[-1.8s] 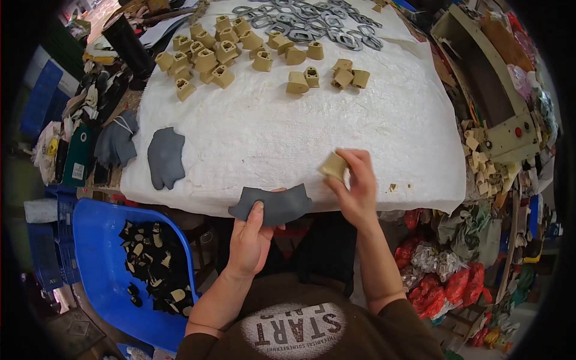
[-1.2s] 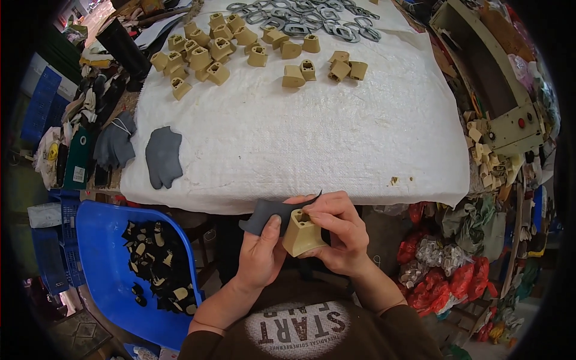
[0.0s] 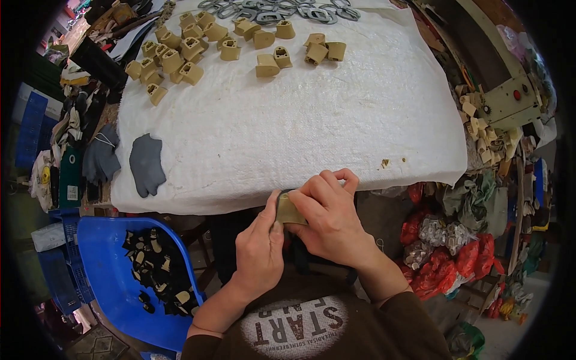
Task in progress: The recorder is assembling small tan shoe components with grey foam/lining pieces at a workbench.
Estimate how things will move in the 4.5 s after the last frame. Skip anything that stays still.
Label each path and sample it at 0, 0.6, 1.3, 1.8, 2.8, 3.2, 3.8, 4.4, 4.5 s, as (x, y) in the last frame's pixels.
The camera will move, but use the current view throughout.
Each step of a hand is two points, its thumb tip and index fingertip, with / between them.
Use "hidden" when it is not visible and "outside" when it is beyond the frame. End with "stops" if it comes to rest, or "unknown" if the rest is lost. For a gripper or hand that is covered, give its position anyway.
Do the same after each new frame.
tan plastic shoe heel: (290, 210) (293, 228) (302, 220) (303, 224) (274, 211) (283, 223) (288, 221) stops
grey lining piece: (283, 195) (280, 216) (319, 221) (322, 223) (265, 216) (298, 215) (302, 218) (296, 207) (298, 210)
left hand: (280, 223)/(274, 194) (286, 230)/(307, 214) (293, 235)/(288, 227) (267, 232)/(270, 201) (283, 220)/(276, 204) (272, 224)/(281, 191) (277, 213)/(299, 195) (279, 206)/(303, 215) (280, 208)/(303, 215)
right hand: (294, 224)/(292, 201) (289, 249)/(288, 218) (294, 246)/(300, 210) (299, 244)/(298, 212) (295, 230)/(290, 214) (310, 223)/(306, 199) (301, 220)/(293, 189) (296, 222)/(296, 217) (301, 227)/(297, 219)

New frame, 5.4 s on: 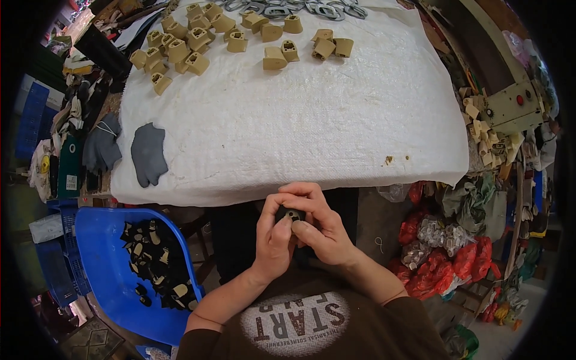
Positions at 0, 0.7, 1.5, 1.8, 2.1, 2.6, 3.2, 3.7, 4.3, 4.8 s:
tan plastic shoe heel: (293, 217) (299, 232) (297, 206) (291, 214) (307, 231) (294, 218) (230, 218) hidden hidden hidden
grey lining piece: (284, 213) (289, 225) (285, 202) (286, 201) (297, 221) (296, 202) (226, 206) hidden hidden hidden
tan plastic shoe heel: (290, 50) (290, 50) (290, 50) (290, 50) (290, 50) (290, 50) (290, 50) (290, 50) (290, 50) (290, 79)
grey lining piece: (148, 155) (148, 155) (148, 155) (148, 155) (148, 155) (148, 155) (148, 155) (148, 155) (152, 136) (220, 162)
left hand: (287, 218)/(295, 199) (299, 241)/(310, 206) (290, 213)/(284, 177) (286, 218)/(286, 183) (298, 232)/(306, 201) (281, 208)/(298, 196) (212, 216)/(226, 200) (140, 228)/(132, 220) (156, 151)/(150, 147) (219, 165)/(220, 149)
right hand: (295, 227)/(282, 201) (293, 213)/(288, 224) (308, 203)/(292, 175) (305, 203)/(296, 184) (303, 208)/(292, 215) (312, 201)/(281, 200) (286, 208)/(270, 183) (302, 180)/(296, 164) (315, 125)/(321, 104) (273, 80)/(267, 46)

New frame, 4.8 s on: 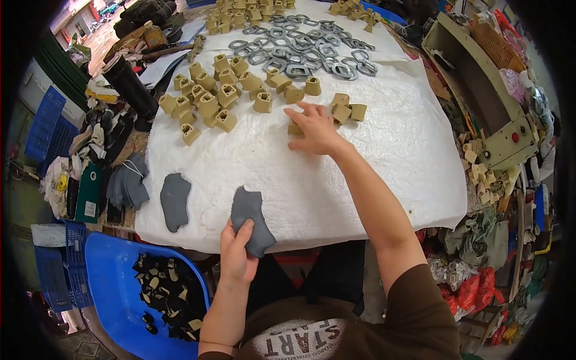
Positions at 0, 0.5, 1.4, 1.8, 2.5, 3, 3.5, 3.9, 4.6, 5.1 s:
tan plastic shoe heel: (295, 128) (309, 198) (338, 254) (317, 271) (319, 267) (316, 255) (318, 250) (319, 271) (325, 263) (323, 268)
tan plastic shoe heel: (312, 145) (312, 176) (316, 180) stops
grey lining piece: (250, 219) (250, 216) (284, 239) (291, 252) (290, 263) (301, 253) (314, 237) (307, 262) (340, 264) (340, 269)
left hand: (248, 221)/(249, 206) (247, 220)/(251, 213) (279, 243)/(291, 223) (293, 259)/(309, 234) (295, 270)/(306, 241) (291, 258)/(301, 241) (313, 264)/(304, 234) (313, 271)/(327, 263) (315, 280)/(312, 269) (323, 287)/(312, 271)
right hand: (294, 142)/(290, 108) (315, 203)/(300, 190) (330, 264)/(340, 230) (312, 282)/(328, 258) (313, 276)/(328, 253) (318, 268)/(321, 249) (319, 261)/(321, 246) (317, 283)/(318, 264) (317, 278)/(326, 256) (322, 276)/(322, 259)

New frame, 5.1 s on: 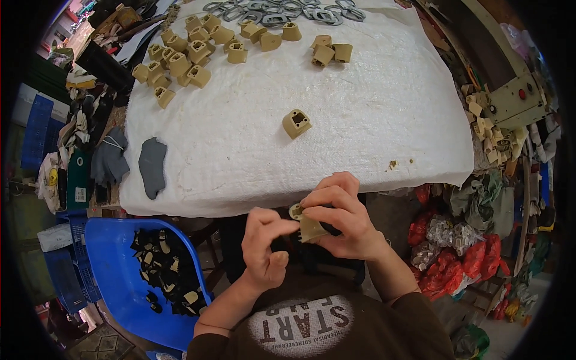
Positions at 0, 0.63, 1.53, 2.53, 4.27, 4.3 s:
tan plastic shoe heel: (309, 225) (280, 210) (281, 209) (289, 215) (316, 237) (316, 239)
grey lining piece: (329, 227) (292, 197) (273, 212) (302, 210) (302, 236) (302, 238)
left hand: (308, 249)/(296, 229) (282, 217)/(284, 195) (285, 216)/(284, 198) (275, 205)/(298, 189) (307, 255)/(314, 210) (308, 255)/(316, 211)
right hand: (310, 235)/(306, 215) (312, 230)/(316, 195) (307, 230)/(295, 207) (317, 209)/(308, 193) (303, 200)/(295, 216) (302, 207)/(296, 222)

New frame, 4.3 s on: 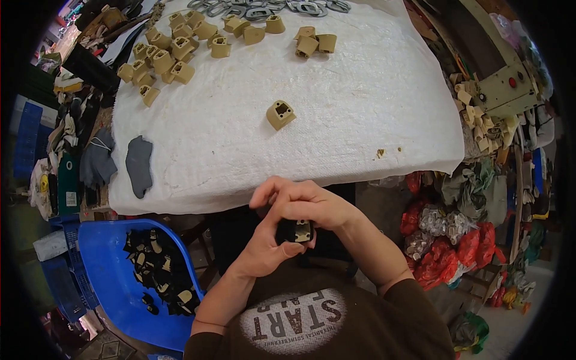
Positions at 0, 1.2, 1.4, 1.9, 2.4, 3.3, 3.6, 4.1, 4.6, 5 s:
tan plastic shoe heel: (302, 231) (277, 203) (278, 204) (273, 201) (299, 220) (275, 203) (224, 214) hidden hidden hidden
grey lining piece: (288, 230) (268, 191) (269, 194) (273, 195) (288, 210) (273, 194) (219, 202) hidden hidden hidden
stack of grey lining pieces: (139, 166) (139, 166) (139, 166) (139, 166) (139, 166) (139, 166) (139, 166) (139, 166) (141, 156) (239, 154)
left hand: (294, 248)/(301, 203) (273, 207)/(273, 173) (276, 210)/(272, 178) (281, 200)/(260, 178) (292, 222)/(299, 189) (264, 200)/(274, 185) (210, 213)/(218, 194) (149, 243)/(135, 234) (145, 159)/(127, 144) (237, 156)/(229, 142)
right hand: (285, 200)/(281, 215) (290, 209)/(276, 181) (295, 202)/(294, 185) (280, 204)/(292, 179) (294, 187)/(284, 191) (281, 204)/(267, 185) (280, 184)/(269, 167) (292, 135)/(297, 109) (287, 134)/(291, 111) (268, 171)/(265, 148)

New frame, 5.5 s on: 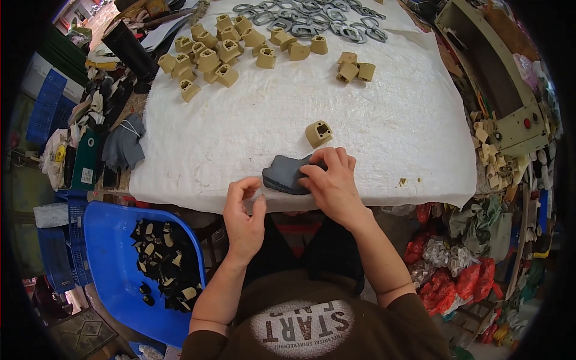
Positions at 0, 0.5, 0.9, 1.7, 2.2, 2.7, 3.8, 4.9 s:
tan plastic shoe heel: (319, 134) (319, 134) (319, 134) (319, 134) (317, 112) (312, 216) (310, 214) (319, 218)
grey lining piece: (288, 171) (289, 165) (286, 167) (279, 177) (267, 177) (274, 200) (283, 208) (285, 208)
left hand: (260, 199)/(254, 180) (264, 182)/(272, 167) (260, 195)/(266, 182) (266, 172)/(285, 158) (250, 182)/(270, 162) (272, 209)/(292, 181) (276, 214)/(290, 197) (253, 205)/(279, 202)
right hand: (310, 179)/(305, 169) (308, 169)/(309, 170) (306, 171)/(308, 170) (321, 173)/(316, 160) (318, 126)/(315, 99) (301, 236)/(321, 194) (305, 231)/(318, 201) (314, 237)/(322, 199)

